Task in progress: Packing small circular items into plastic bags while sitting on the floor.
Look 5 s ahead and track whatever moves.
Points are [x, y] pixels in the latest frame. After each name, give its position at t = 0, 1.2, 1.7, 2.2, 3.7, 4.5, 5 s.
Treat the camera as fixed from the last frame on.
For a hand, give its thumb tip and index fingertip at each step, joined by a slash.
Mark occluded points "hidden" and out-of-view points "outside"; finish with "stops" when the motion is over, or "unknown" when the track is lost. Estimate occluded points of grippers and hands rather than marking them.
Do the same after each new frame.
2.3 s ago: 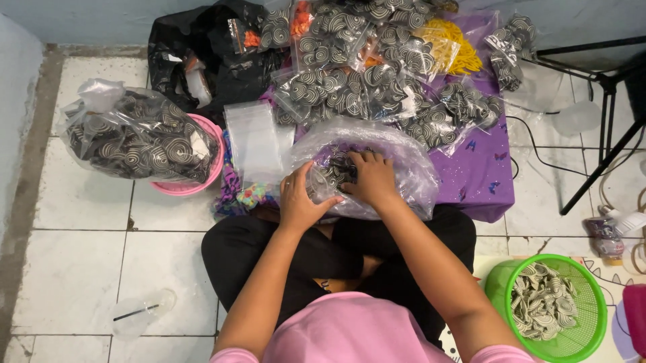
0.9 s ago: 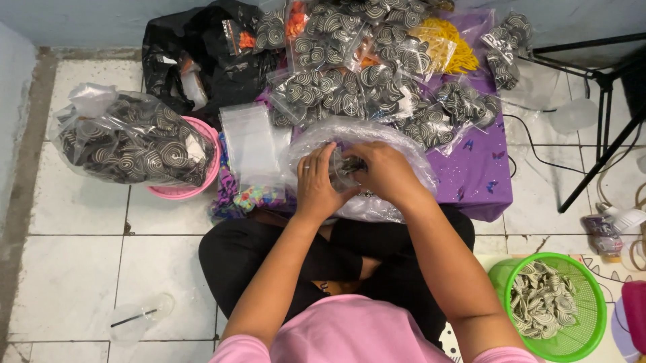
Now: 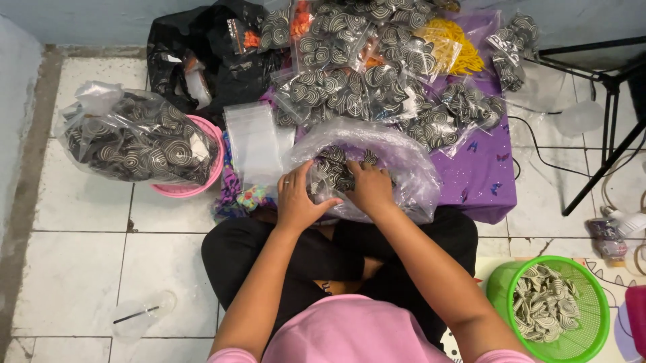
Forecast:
clear zip bag filled with spiral snacks: [320, 185] [342, 175] [344, 173] [339, 171] [347, 193] [346, 204] [346, 206]
handful of black-and-white spiral snacks: [351, 177] [364, 159] [351, 164] hidden hidden hidden hidden
left hand: [341, 206]/[311, 162] [365, 197]/[341, 144] [366, 195]/[342, 142] [351, 181]/[335, 140] [347, 171]/[357, 166] [345, 186]/[347, 181] [346, 188]/[349, 187]
right hand: [348, 194]/[349, 165] [369, 176]/[356, 148] [358, 175]/[347, 152] [339, 181]/[334, 172] [368, 180]/[368, 168] [365, 189]/[368, 186] [360, 192]/[361, 191]

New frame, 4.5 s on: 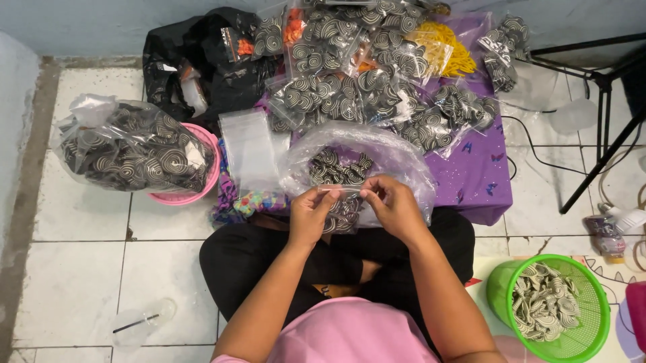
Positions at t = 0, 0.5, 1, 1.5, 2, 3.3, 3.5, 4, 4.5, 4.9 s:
clear zip bag filled with spiral snacks: [342, 209] [342, 210] [342, 210] [328, 204] [332, 198] [420, 108] stops
left hand: [340, 191]/[342, 186] [341, 193]/[344, 192] [336, 191]/[339, 192] [312, 182]/[314, 186] [306, 179]/[309, 178] [281, 188]/[238, 157] [278, 195]/[247, 156] [284, 184]/[245, 150] stops
right hand: [360, 193]/[362, 191] [355, 197]/[356, 196] [348, 200]/[352, 197] [349, 200]/[353, 197] [335, 218]/[338, 207] [373, 173]/[369, 161] [372, 187]/[365, 172] [388, 196]/[383, 195] [363, 205]/[374, 177] [363, 195]/[364, 170]

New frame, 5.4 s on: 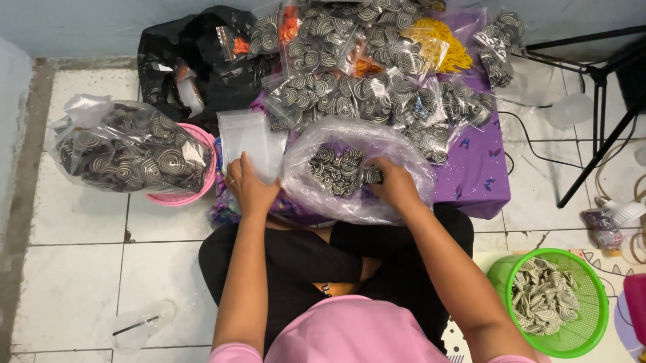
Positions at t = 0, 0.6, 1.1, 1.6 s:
empty clear zip bag: [248, 151] [255, 161] [322, 211] [317, 198]
few black-and-white spiral snacks: [371, 175] [346, 163] [333, 165] [338, 175]
left hand: [278, 182]/[243, 152] [276, 188]/[245, 160] [330, 224]/[323, 177] [336, 204]/[312, 168]
right hand: [375, 188]/[368, 164] [339, 173]/[337, 150] [328, 197]/[319, 157] [338, 179]/[332, 166]

